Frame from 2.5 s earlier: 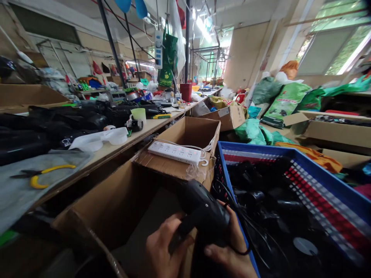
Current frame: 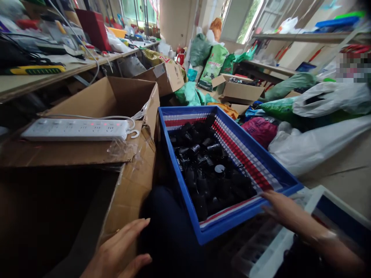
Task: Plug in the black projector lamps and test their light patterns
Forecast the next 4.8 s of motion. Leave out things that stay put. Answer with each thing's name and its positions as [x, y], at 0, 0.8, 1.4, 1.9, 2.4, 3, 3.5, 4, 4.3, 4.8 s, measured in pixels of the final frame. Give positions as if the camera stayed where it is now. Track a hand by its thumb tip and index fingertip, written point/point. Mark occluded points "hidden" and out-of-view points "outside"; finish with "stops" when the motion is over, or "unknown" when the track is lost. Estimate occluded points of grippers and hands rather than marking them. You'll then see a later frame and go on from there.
black projector lamp: hidden [216, 180] [165, 207] [143, 204] [51, 214] [57, 182] [62, 180] [65, 179] [58, 172] [45, 171]
left hand: [145, 253]/[149, 219] [157, 234]/[155, 208] [149, 225]/[142, 208] [109, 221]/[106, 214] outside outside/[3, 217] [5, 212]/[22, 208] [9, 211]/[22, 207] outside/[16, 203] outside

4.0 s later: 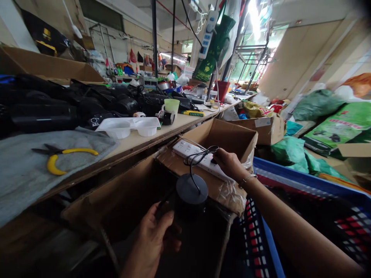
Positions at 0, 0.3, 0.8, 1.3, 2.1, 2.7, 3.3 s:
black projector lamp: [191, 198] [189, 189] [184, 184] [186, 184] [189, 187] [191, 201] [239, 255]
left hand: [175, 210]/[169, 204] [175, 206]/[171, 201] [167, 203]/[163, 198] [169, 204]/[165, 198] [169, 206]/[166, 199] [171, 209]/[166, 201] outside
right hand: [215, 156]/[214, 157] [214, 158]/[214, 159] [212, 159]/[213, 158] [211, 159]/[214, 159] [210, 160]/[211, 158] [220, 143]/[219, 146] outside/[248, 227]

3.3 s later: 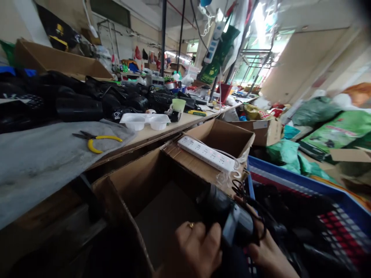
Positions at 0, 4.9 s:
left hand: [217, 241]/[217, 224] [251, 253]/[246, 250]
right hand: [250, 242]/[238, 202] outside/[282, 240]

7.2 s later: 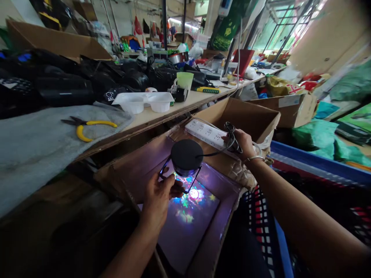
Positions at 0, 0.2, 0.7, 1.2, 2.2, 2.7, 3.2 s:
black projector lamp: [186, 158] [187, 160] [190, 161] [192, 163] [197, 172] [239, 222] outside
left hand: [177, 174]/[170, 170] [177, 174]/[171, 170] [179, 176]/[174, 171] [179, 177]/[174, 173] [181, 178]/[177, 174] [222, 239]/[218, 212] outside
right hand: [227, 134]/[226, 138] [225, 134]/[227, 138] [224, 135]/[227, 137] [224, 136]/[227, 138] [242, 115]/[242, 125] [258, 262]/[249, 199] outside/[284, 256]

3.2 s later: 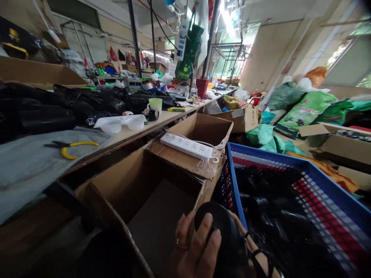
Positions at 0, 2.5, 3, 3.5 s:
black projector lamp: hidden hidden outside [312, 245]
right hand: [230, 257]/[225, 214] [307, 265]/[307, 266] outside outside/[368, 229]

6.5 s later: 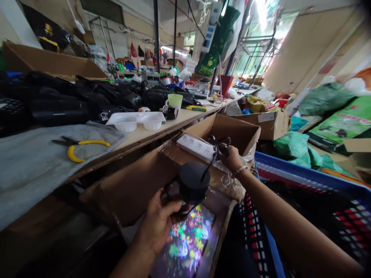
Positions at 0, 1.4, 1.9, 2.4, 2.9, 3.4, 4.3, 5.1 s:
black projector lamp: [193, 184] [190, 172] stops
left hand: [185, 201]/[176, 188] [177, 193]/[168, 179] [175, 193]/[166, 182] stops

